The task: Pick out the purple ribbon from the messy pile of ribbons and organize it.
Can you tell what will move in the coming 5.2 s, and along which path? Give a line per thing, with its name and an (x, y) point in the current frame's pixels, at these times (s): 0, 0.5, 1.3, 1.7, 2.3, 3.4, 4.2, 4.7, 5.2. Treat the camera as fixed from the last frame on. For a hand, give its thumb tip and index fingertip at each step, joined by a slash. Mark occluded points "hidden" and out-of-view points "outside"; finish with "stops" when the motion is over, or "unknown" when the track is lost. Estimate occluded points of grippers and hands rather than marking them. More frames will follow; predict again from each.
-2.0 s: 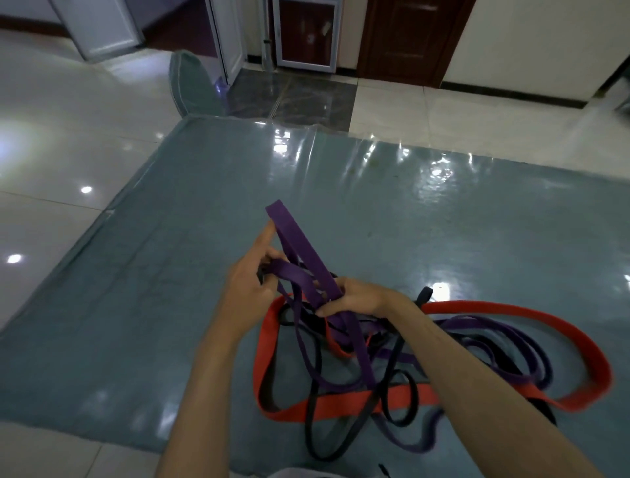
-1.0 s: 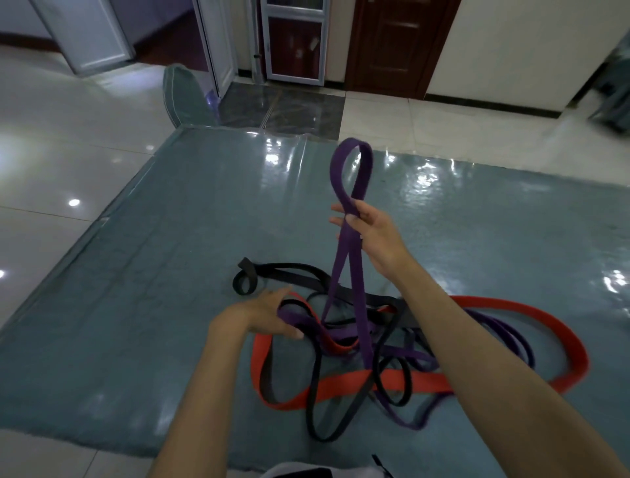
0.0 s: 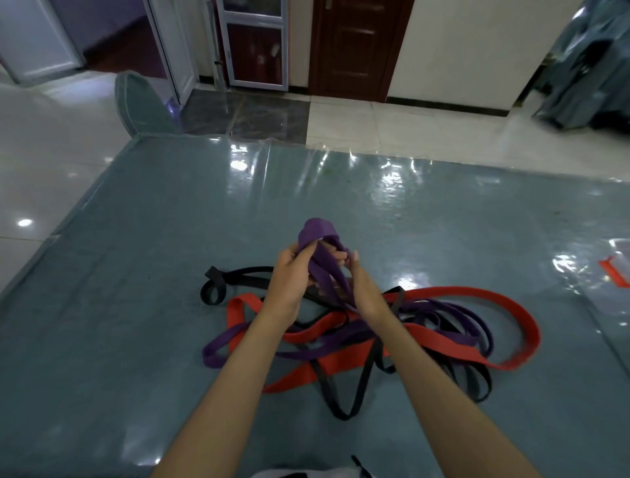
purple ribbon: (325, 261) (276, 285) (152, 245) (263, 302) (281, 332) (296, 326) (258, 336) (257, 326) (263, 317)
purple ribbon: (443, 325) (443, 325) (443, 325) (443, 325) (443, 325) (354, 331) (344, 339) (348, 327) (342, 326)
black ribbon: (359, 330) (359, 330) (378, 337) (371, 333) (387, 327) (339, 290) stops
left hand: (313, 243)/(331, 248) (248, 257)/(266, 276) (101, 219)/(129, 232) (273, 284)/(270, 284) (328, 361)/(332, 335) (320, 347)/(316, 329) (259, 321)/(254, 309) (259, 318)/(256, 304) (278, 330)/(273, 279)
right hand: (347, 251)/(323, 264) (342, 332)/(339, 320) (382, 350)/(395, 331) (377, 359)/(373, 341) (383, 364)/(389, 352) (359, 374)/(361, 359) (362, 383)/(357, 375) (374, 364)/(374, 346) (362, 373)/(366, 362)

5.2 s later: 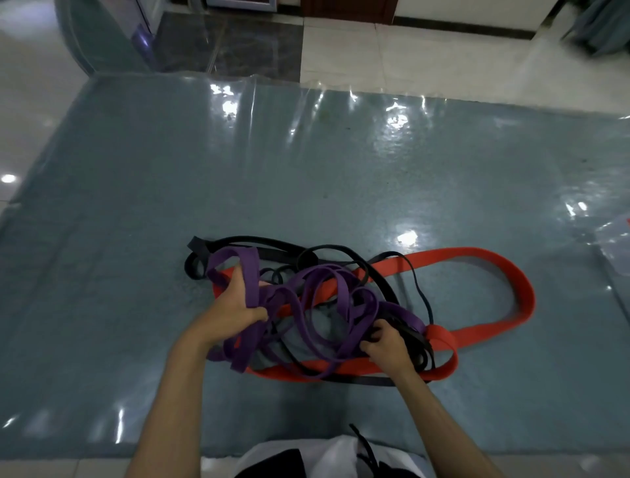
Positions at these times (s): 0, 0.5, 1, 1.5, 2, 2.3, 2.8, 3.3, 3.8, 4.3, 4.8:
purple ribbon: (251, 301) (250, 293) (210, 304) (141, 286) (207, 310) (249, 306) (261, 282) (258, 274) (218, 292) (193, 320) (168, 330)
purple ribbon: (340, 307) (339, 310) (339, 321) (331, 325) (336, 334) (342, 327) (348, 292) (352, 295) (370, 308) (358, 318) (374, 320)
left hand: (268, 314)/(260, 256) (283, 309)/(268, 274) (208, 296)/(207, 261) (183, 305)/(144, 241) (219, 321)/(203, 256) (274, 335)/(254, 268) (289, 307)/(270, 258) (291, 299)/(268, 251) (238, 285)/(216, 269) (211, 299)/(189, 284) (187, 307)/(164, 293)
right hand: (362, 346)/(366, 335) (351, 342)/(358, 334) (368, 332)/(373, 322) (369, 331)/(371, 319) (365, 347)/(363, 343) (372, 343)/(368, 340) (339, 304)/(371, 286) (371, 297)/(375, 292) (417, 274)/(419, 276) (406, 304)/(422, 302) (330, 342)/(323, 292)

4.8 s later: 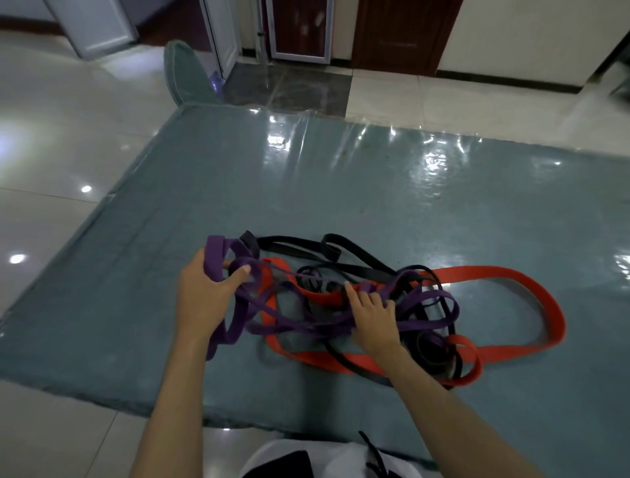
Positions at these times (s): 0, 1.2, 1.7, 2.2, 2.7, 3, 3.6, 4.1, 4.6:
purple ribbon: (231, 281) (229, 264) (233, 269) (233, 267) (227, 273) (227, 270) (209, 252) (146, 242) (194, 283)
purple ribbon: (399, 306) (388, 310) (394, 312) (393, 310) (384, 308) (384, 296) (395, 307) (396, 301) (397, 300)
left hand: (248, 265)/(232, 252) (243, 249)/(236, 243) (246, 253)/(239, 247) (245, 244)/(238, 239) (238, 250)/(232, 249) (232, 247)/(226, 248) (193, 219)/(191, 224) (126, 217)/(116, 221) (214, 288)/(200, 292)
right hand: (355, 335)/(353, 288) (396, 315)/(388, 288) (324, 362)/(333, 343) (317, 338)/(335, 342) (336, 319)/(334, 319) (388, 305)/(380, 302) (373, 317)/(374, 319) (352, 308)/(350, 316) (351, 312)/(347, 315)

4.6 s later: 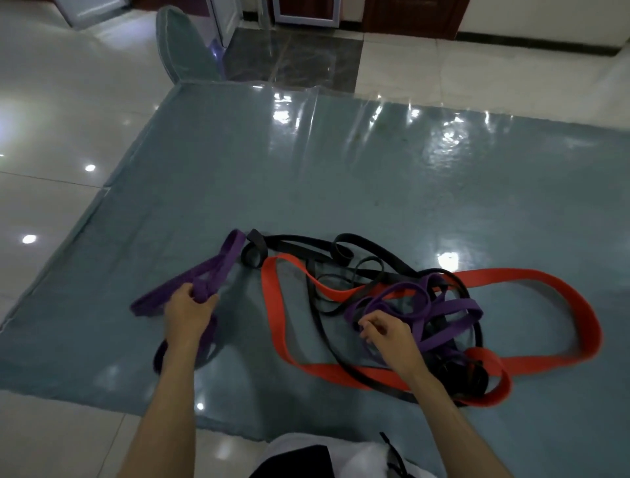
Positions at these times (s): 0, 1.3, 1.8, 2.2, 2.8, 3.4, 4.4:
purple ribbon: (197, 291) (203, 320) stops
purple ribbon: (418, 313) (413, 316) (411, 319) (429, 318) (405, 319) (409, 321) (363, 317)
wide red ribbon: (433, 330) (426, 335) (438, 344) (455, 344) (422, 330) (417, 339) (417, 339)
left hand: (219, 297)/(204, 301) (295, 340)/(291, 321) (336, 333)/(328, 343) (372, 377)/(353, 383) (302, 312)/(292, 305) (382, 330)/(357, 310) (311, 283)/(329, 279)
right hand: (367, 324)/(362, 329) (386, 351)/(389, 334) (395, 329)/(404, 313) (377, 307)/(375, 302) (419, 313)/(446, 302) (427, 326)/(431, 319) (425, 341)/(421, 331)

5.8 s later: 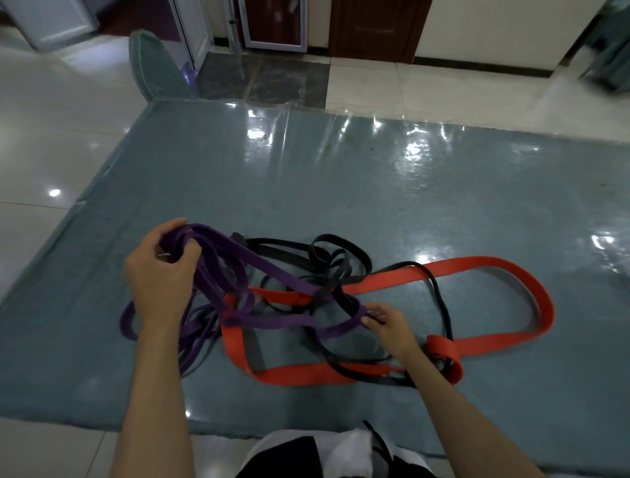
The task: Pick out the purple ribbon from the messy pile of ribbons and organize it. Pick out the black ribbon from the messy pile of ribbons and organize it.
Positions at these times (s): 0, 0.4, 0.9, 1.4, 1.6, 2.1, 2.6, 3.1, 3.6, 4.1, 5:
purple ribbon: (231, 276) (215, 271) (227, 269) (238, 267) (244, 273) (253, 279) (258, 280) (163, 259) (203, 297) (207, 301) (219, 304)
black ribbon: (340, 286) (340, 286) (337, 297) (335, 287) (333, 289) (331, 285) (345, 282) (356, 292) (342, 296) (338, 300) (378, 291)
left hand: (191, 242)/(187, 220) (183, 232)/(170, 208) (197, 237)/(186, 213) (221, 241)/(215, 217) (226, 247)/(222, 225) (238, 253)/(236, 230) (241, 257)/(244, 235) (112, 236)/(103, 219) (190, 267)/(186, 254) (215, 302)/(184, 286) (320, 311)/(325, 293)
right hand: (363, 322)/(362, 311) (368, 322)/(365, 307) (378, 326)/(374, 326) (310, 317)/(313, 294) (307, 322)/(316, 298) (319, 300)/(322, 293) (389, 256)/(388, 248) (396, 279)/(393, 264) (353, 305)/(351, 300) (347, 333)/(346, 323) (402, 329)/(410, 328)

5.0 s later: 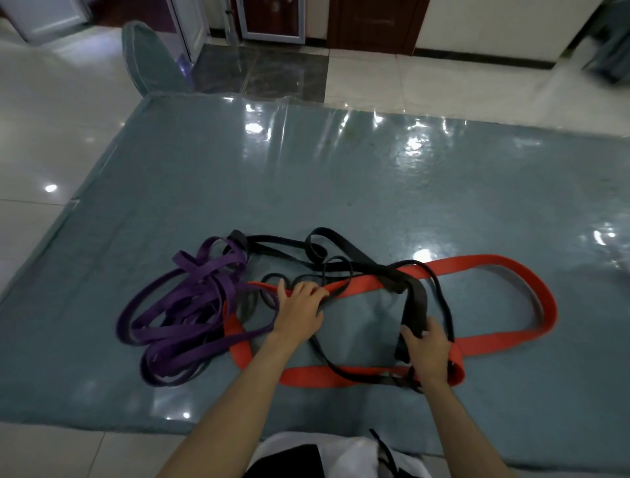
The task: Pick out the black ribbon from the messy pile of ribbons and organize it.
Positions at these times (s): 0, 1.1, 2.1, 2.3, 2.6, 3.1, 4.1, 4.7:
black ribbon: (379, 291) (351, 295) (375, 306) (372, 315) (371, 310) (380, 288) (389, 288) (350, 294)
left hand: (320, 311)/(325, 293) (273, 334)/(270, 298) (352, 344)/(335, 341) (327, 334)/(317, 344) (340, 310)/(351, 308) (332, 309)/(328, 305) (262, 360)/(260, 337) (326, 296)/(318, 282)
right hand: (404, 330)/(411, 329) (309, 340)/(314, 312) (403, 311)/(392, 301) (393, 339)/(387, 324) (382, 333)/(383, 326) (410, 290)/(407, 294) (415, 266)/(409, 273) (331, 301)/(319, 300)

